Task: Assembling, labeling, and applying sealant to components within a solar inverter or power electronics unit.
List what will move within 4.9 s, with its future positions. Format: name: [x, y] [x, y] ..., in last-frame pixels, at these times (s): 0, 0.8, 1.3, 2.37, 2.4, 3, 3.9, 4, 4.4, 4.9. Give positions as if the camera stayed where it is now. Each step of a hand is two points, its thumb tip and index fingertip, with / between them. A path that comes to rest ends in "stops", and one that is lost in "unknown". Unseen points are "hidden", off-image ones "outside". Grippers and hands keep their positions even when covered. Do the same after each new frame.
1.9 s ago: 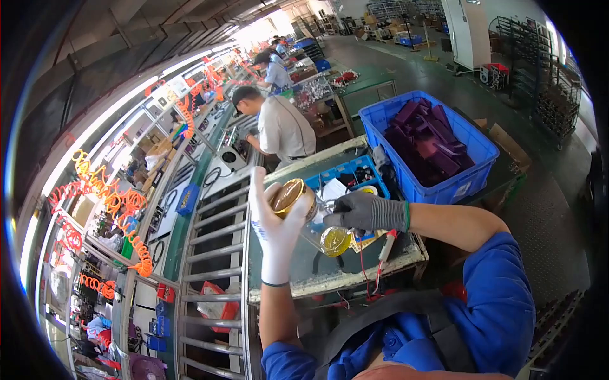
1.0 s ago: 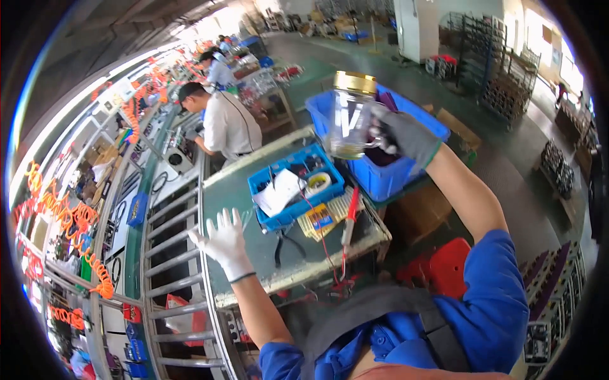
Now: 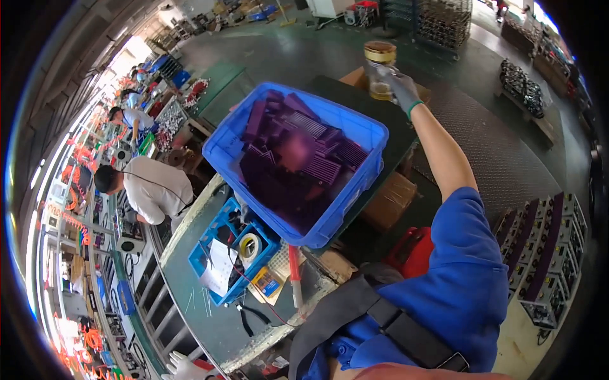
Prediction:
glass mug with gold lid: [381, 71] [386, 105] [387, 96] hidden hidden hidden hidden hidden hidden hidden
left hand: [161, 377]/[161, 361] outside outside outside outside outside outside outside outside outside
right hand: [381, 70]/[381, 80] [395, 119]/[397, 122] [401, 240]/[409, 245] outside outside/[251, 379] [245, 378]/[247, 376] outside outside outside outside

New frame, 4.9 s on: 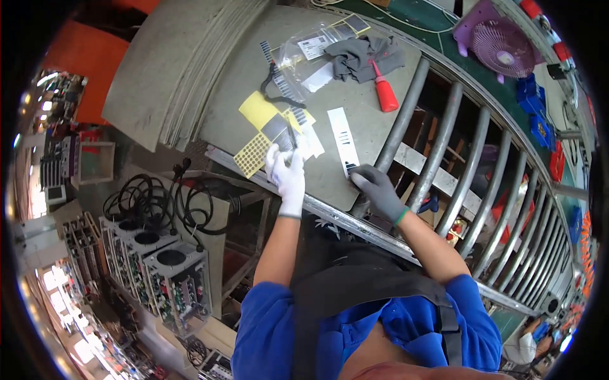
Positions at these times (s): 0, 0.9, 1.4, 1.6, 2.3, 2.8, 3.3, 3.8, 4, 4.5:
small metal tweezers: [291, 136] [318, 132] [317, 133] [316, 132] [531, 92] [525, 81] [523, 84] [539, 94] [525, 91] [473, 185]
small barcode sticker: hidden hidden [311, 127] [309, 124] [531, 78] [524, 69] [521, 69] [539, 80] [524, 76] [477, 171]
left hand: [298, 152]/[292, 156] [310, 149]/[310, 134] [310, 149]/[312, 133] [310, 150]/[311, 134] [303, 143]/[298, 128] [363, 119]/[357, 95] [546, 72]/[539, 30] [549, 78]/[547, 59] [555, 84]/[554, 73] [549, 86]/[539, 64]
right hand: [353, 177]/[349, 175] [320, 138]/[325, 135] [319, 136]/[324, 134] [318, 136]/[322, 135] [531, 94]/[529, 99] [527, 86]/[523, 88] [525, 88]/[522, 90] [541, 103]/[537, 103] [528, 103]/[525, 102] [473, 188]/[469, 191]

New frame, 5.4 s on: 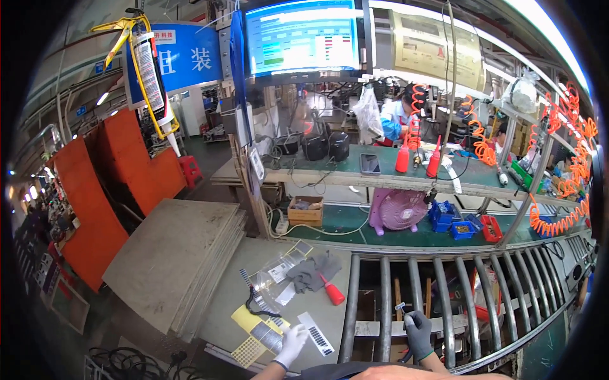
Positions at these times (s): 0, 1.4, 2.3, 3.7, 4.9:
small metal tweezers: [404, 314] [317, 349] hidden [549, 344] hidden
small barcode sticker: [400, 306] [310, 344] hidden [553, 339] hidden
left hand: [309, 330]/[306, 326] [245, 355]/[243, 350] [319, 355]/[321, 350] [500, 317]/[498, 315] [507, 319]/[507, 314]
right hand: [405, 318]/[405, 320] [321, 351]/[322, 354] [388, 378]/[388, 374] [547, 348]/[548, 346] unknown

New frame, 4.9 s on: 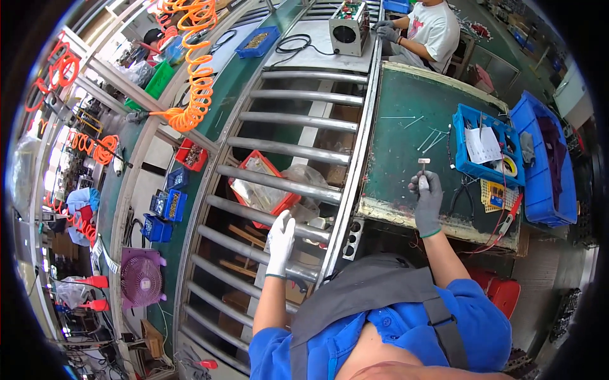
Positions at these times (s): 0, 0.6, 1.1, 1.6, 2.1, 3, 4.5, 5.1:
small metal tweezers: [423, 172] [415, 172] [429, 177] [406, 174] [427, 183] [402, 190] hidden hidden
small barcode sticker: [423, 161] [415, 161] [429, 167] [404, 163] [426, 173] [399, 181] hidden hidden
open metal inverter unit with green circuit board: [349, 28] [349, 28] [349, 28] [349, 28] [349, 28] [349, 28] [278, 240] [241, 303]
light grey pallet board: [319, 46] [319, 46] [319, 46] [319, 46] [319, 46] [319, 46] [243, 242] [243, 315]
left hand: [291, 222]/[287, 213] [295, 106]/[277, 87] [323, 152]/[311, 135] [292, 189]/[285, 177] [326, 173]/[324, 163] [297, 154]/[291, 143] [236, 300]/[242, 288] [256, 324]/[272, 331]
right hand: [422, 177]/[419, 176] [415, 177]/[412, 176] [429, 183]/[426, 183] [406, 178]/[403, 178] [427, 188]/[425, 187] [404, 196]/[401, 196] [322, 185]/[319, 181] [263, 215]/[259, 215]

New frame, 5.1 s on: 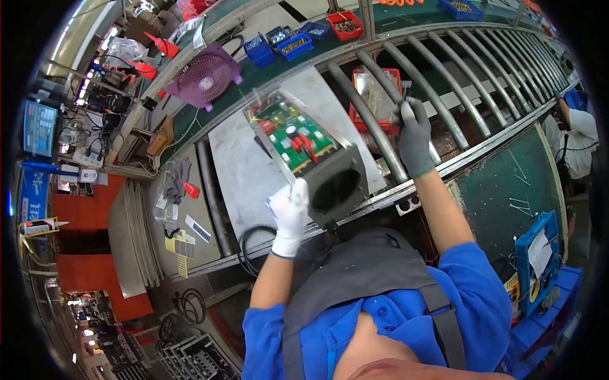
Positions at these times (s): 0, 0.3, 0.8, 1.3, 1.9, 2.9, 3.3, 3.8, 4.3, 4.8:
small metal tweezers: hidden [319, 157] [334, 171] [339, 192] hidden hidden hidden hidden hidden hidden
small barcode sticker: hidden [313, 147] [331, 163] [335, 184] hidden hidden hidden hidden hidden hidden
open metal inverter unit with green circuit board: [304, 152] [283, 166] [281, 175] [334, 180] [331, 182] [291, 170] [247, 184] [252, 180] stops
black-handled cutting pliers: [500, 266] [500, 266] [500, 266] [500, 266] [500, 266] [500, 266] [500, 266] [500, 266] [442, 252] [352, 226]
left hand: [299, 181]/[301, 201] [260, 167]/[270, 175] [290, 217]/[291, 226] [333, 203]/[320, 158] [337, 178]/[345, 162] [217, 152]/[234, 147] [196, 208]/[207, 198] [233, 209]/[235, 204] [296, 246]/[298, 237] [289, 202]/[300, 204]
right hand: [401, 105]/[396, 102] [325, 164]/[319, 161] [338, 183]/[332, 180] [345, 199]/[339, 198] [364, 192]/[360, 189] [347, 199]/[356, 179] [291, 163]/[290, 154] [375, 251]/[384, 245] [490, 256]/[505, 270] [353, 244]/[357, 229]

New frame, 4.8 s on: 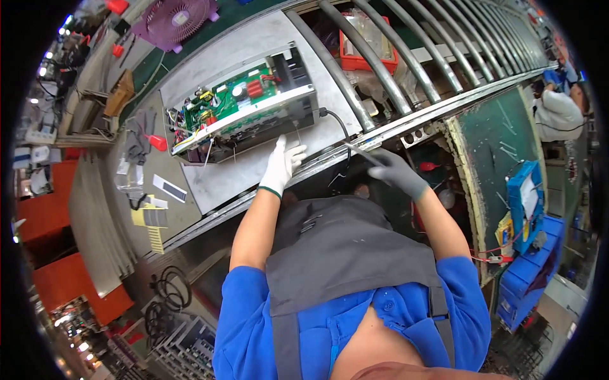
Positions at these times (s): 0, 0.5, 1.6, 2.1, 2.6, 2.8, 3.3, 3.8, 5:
black-handled cutting pliers: [366, 156] [306, 127] [248, 155] [240, 153] [220, 150] [226, 150] [222, 156] [191, 135] [189, 66]
left hand: [282, 137]/[294, 141] [308, 140]/[311, 141] [245, 154]/[252, 155] [236, 175]/[239, 180] [218, 164]/[212, 146] [212, 164]/[206, 149] [202, 163]/[200, 152] [191, 129]/[193, 114] [152, 109]/[160, 106]
right hand: [373, 173]/[370, 160] [325, 139]/[330, 128] [270, 165]/[279, 145] [272, 169]/[269, 154] [258, 158]/[251, 160] [261, 159]/[254, 160] [259, 170]/[256, 163] [243, 128]/[227, 103] [235, 81]/[228, 67]

